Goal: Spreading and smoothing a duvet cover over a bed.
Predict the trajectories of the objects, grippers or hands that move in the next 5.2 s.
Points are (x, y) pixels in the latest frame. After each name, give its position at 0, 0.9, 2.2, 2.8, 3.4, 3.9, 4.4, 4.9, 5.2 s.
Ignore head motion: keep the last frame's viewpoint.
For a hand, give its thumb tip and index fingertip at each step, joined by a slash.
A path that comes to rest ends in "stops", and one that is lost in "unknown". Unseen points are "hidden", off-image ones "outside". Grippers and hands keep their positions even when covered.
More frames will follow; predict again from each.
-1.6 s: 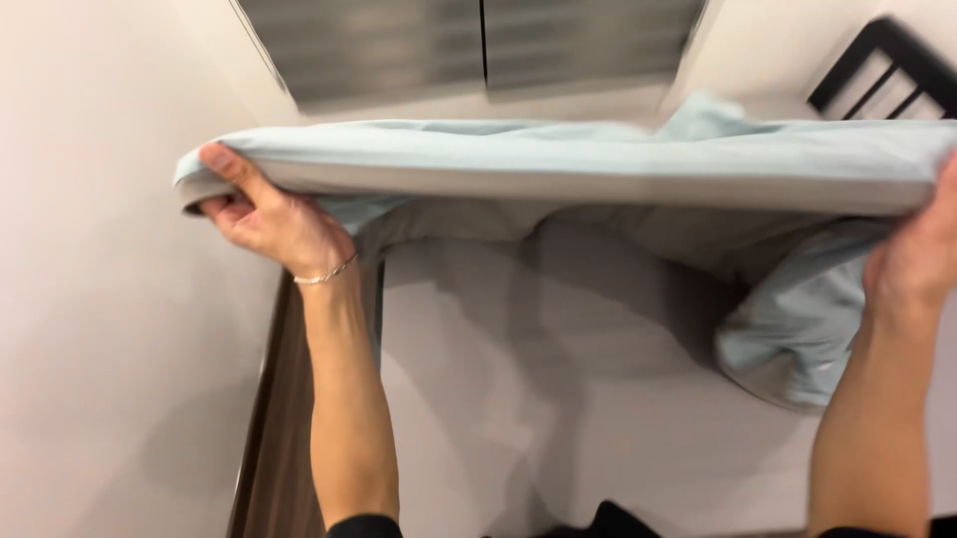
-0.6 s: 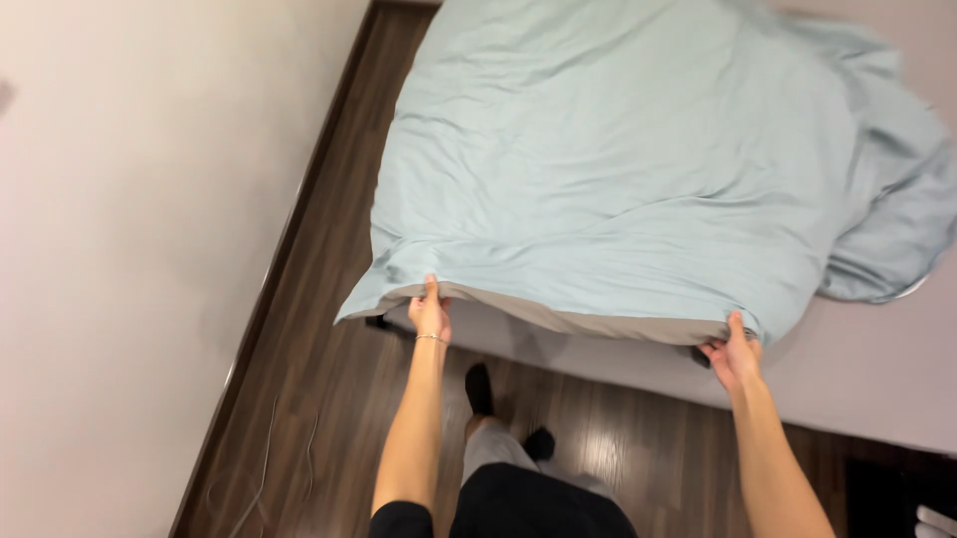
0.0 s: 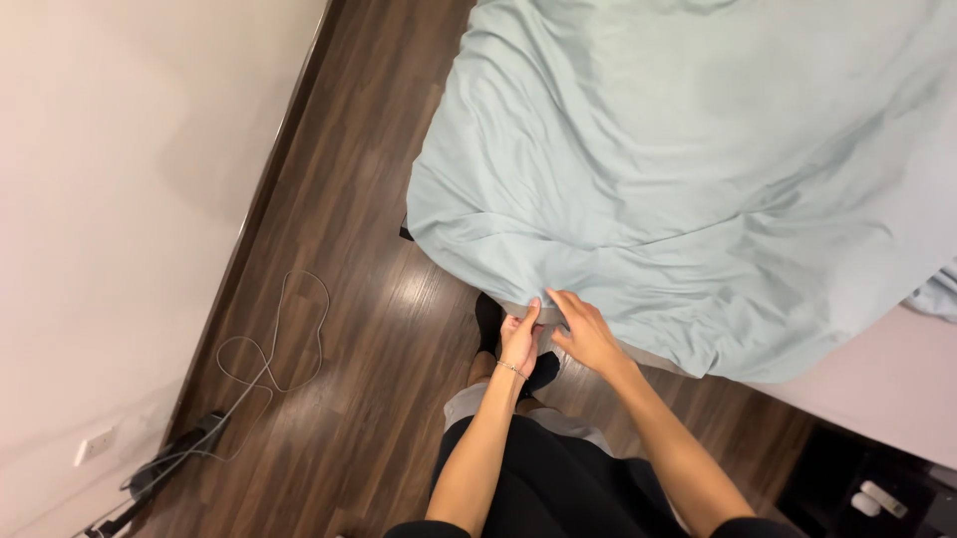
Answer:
light blue and grey duvet: (673, 164) (675, 161) (702, 163) (705, 166) (704, 170) (704, 168) (712, 167) (729, 177) (732, 171)
left hand: (532, 302)/(531, 303) (446, 274)/(443, 269) (475, 317)/(472, 315) (505, 327)/(494, 276) (483, 276)/(489, 267) (469, 295)/(472, 272) (495, 275)/(495, 269) (481, 269)/(510, 268) (514, 273)/(520, 262)
right hand: (555, 329)/(551, 285) (635, 334)/(620, 303) (513, 229)/(517, 246) (495, 279)/(492, 253) (504, 253)/(510, 246) (545, 198)/(543, 210) (508, 277)/(508, 269) (518, 266)/(516, 271) (520, 269)/(518, 282)

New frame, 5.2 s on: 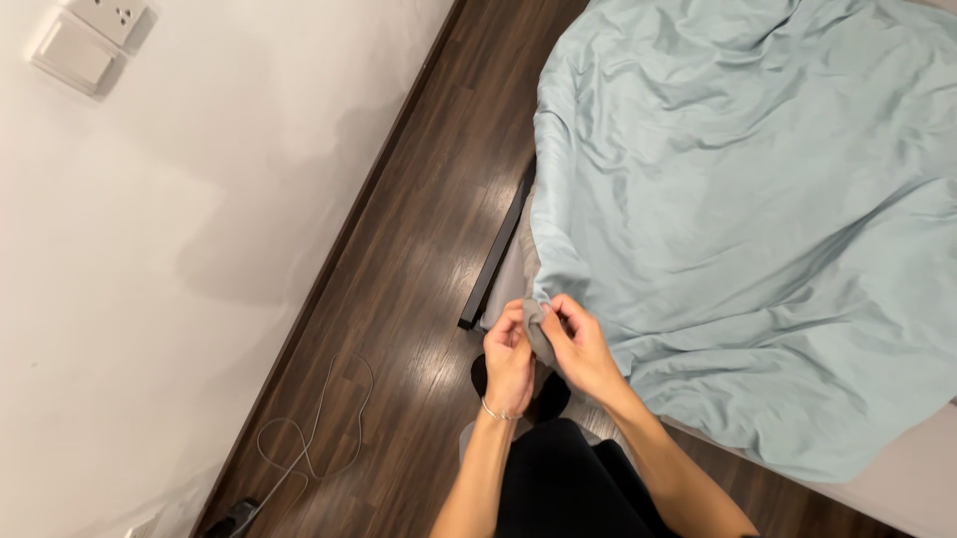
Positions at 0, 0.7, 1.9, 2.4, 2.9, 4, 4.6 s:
light blue and grey duvet: (748, 224) (752, 226) (733, 234) (726, 233) (733, 246) (748, 244) (757, 223)
left hand: (539, 317)/(545, 307) (532, 301)/(529, 284) (487, 377)/(489, 356) (501, 374)/(492, 369) (504, 386)/(474, 386) (516, 307)/(506, 318) (526, 333)/(535, 324)
right hand: (543, 312)/(542, 325) (550, 324)/(544, 335) (577, 251)/(571, 264) (557, 292)/(555, 299) (546, 286)/(545, 304) (515, 396)/(512, 364) (537, 373)/(531, 341)

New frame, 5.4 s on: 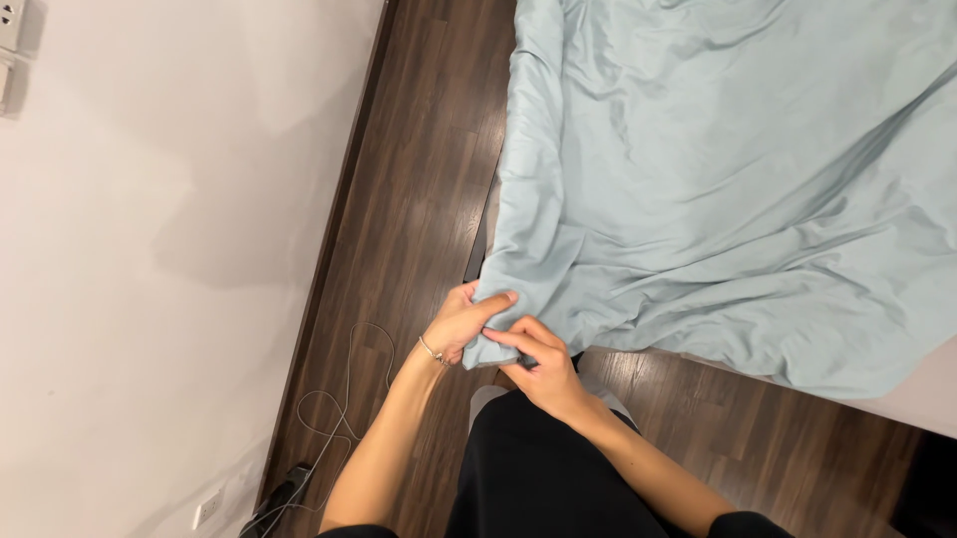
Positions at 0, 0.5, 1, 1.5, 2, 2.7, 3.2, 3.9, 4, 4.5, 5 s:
light blue and grey duvet: (725, 172) (726, 165) (722, 152) (661, 68) (653, 71) (749, 28) (818, 6) (710, 31) (708, 22) (687, 116) (672, 164)
left hand: (515, 296)/(519, 298) (529, 293)/(524, 308) (498, 168)/(497, 177) (514, 129)/(528, 139) (469, 127)/(496, 136) (577, 89)/(569, 113) outside/(596, 8) (471, 149)/(460, 170) (455, 202)/(434, 219) (474, 255)/(452, 258) (461, 286)/(455, 294)
right hand: (494, 361)/(484, 333) (538, 317)/(515, 313) (504, 322)/(502, 313) (472, 349)/(480, 338) (485, 366)/(494, 360) (533, 338)/(526, 320) (606, 359)/(595, 348) (470, 267)/(459, 256) (469, 267)/(455, 256) (476, 292)/(451, 287) (620, 345)/(606, 334)

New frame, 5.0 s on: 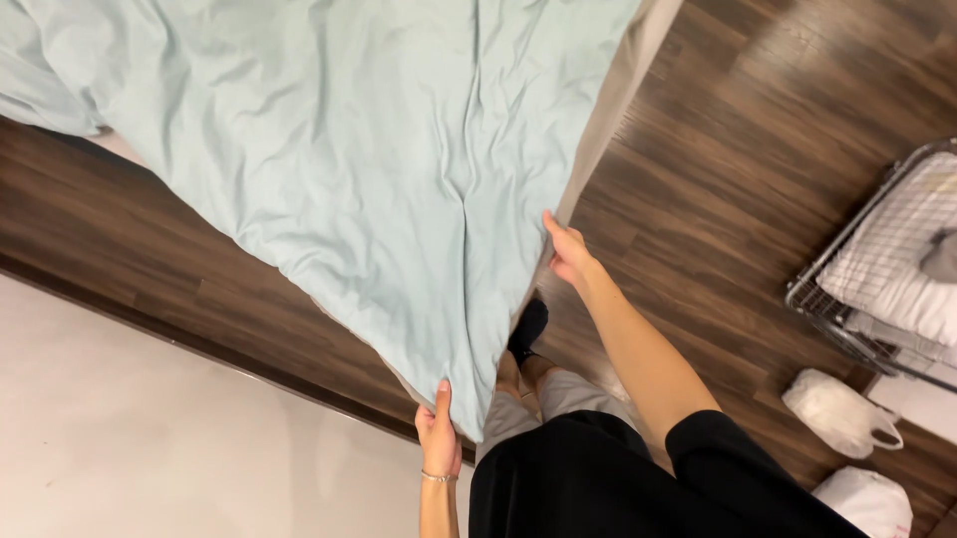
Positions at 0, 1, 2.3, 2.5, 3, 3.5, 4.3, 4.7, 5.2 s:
light blue and grey duvet: (351, 134) (385, 130) (378, 141) (372, 124) (380, 97) (389, 96) (385, 93) (380, 97) (383, 104)
left hand: (442, 385)/(452, 389) (529, 246)/(525, 239) (470, 133)/(456, 128) (483, 110)/(471, 110) (489, 106)/(486, 121) (490, 86)/(489, 111) (487, 89)/(485, 99) (490, 99)/(486, 107) (494, 109)/(489, 112)
right hand: (549, 208)/(539, 217) (526, 172)/(518, 172) (509, 127)/(496, 131) (510, 122)/(496, 122) (520, 112)/(507, 112) (521, 100)/(509, 110) (530, 104)/(520, 110) (505, 50)/(498, 82) (539, 29)/(505, 62)

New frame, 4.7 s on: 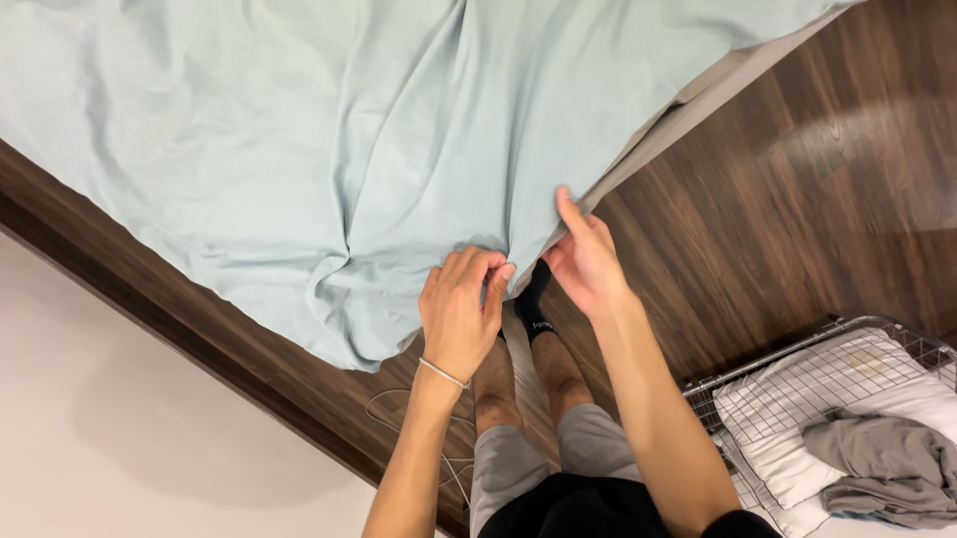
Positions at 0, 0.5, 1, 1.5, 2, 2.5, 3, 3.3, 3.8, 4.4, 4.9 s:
light blue and grey duvet: (381, 127) (381, 127) (367, 127) (361, 147) (359, 132) (346, 132) (383, 19) outside outside outside outside
left hand: (512, 268)/(502, 269) (510, 273)/(502, 273) (489, 282)/(485, 282) (434, 299)/(446, 269) (404, 319)/(409, 296) (371, 332)/(381, 295) (386, 285)/(393, 258) (341, 311)/(338, 267) (334, 270)/(343, 246) (281, 318)/(285, 272) (293, 324)/(301, 304)
right hand: (571, 191)/(538, 198) (624, 183)/(562, 173) (574, 203)/(560, 197) (533, 248)/(516, 240) (535, 227)/(534, 220) (509, 147)/(507, 166) (646, 96)/(642, 113) (677, 79)/(653, 66) (666, 79)/(626, 56) outside outside

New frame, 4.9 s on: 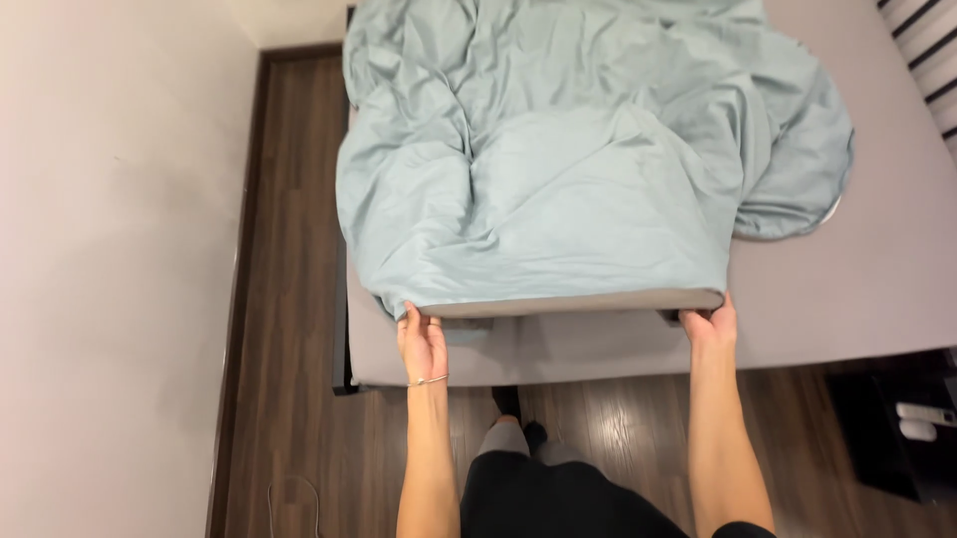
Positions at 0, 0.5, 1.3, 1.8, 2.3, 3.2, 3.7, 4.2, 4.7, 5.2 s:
light blue and grey duvet: (568, 149) (572, 163) (575, 128) (582, 119) outside (545, 196) (517, 228) (531, 239) (546, 213) (573, 181)
left hand: (405, 306)/(414, 301) (412, 329)/(419, 318) (388, 316)/(402, 297) (309, 163)/(304, 161) (197, 77)/(205, 68) (361, 336)/(358, 336) (374, 381)/(381, 374) (606, 351)/(612, 355) (554, 317)/(554, 300) (538, 291)/(534, 277)
right hand: (726, 287)/(712, 277) (755, 298)/(729, 280) (778, 305)/(755, 292) (875, 80)/(873, 88) unknown

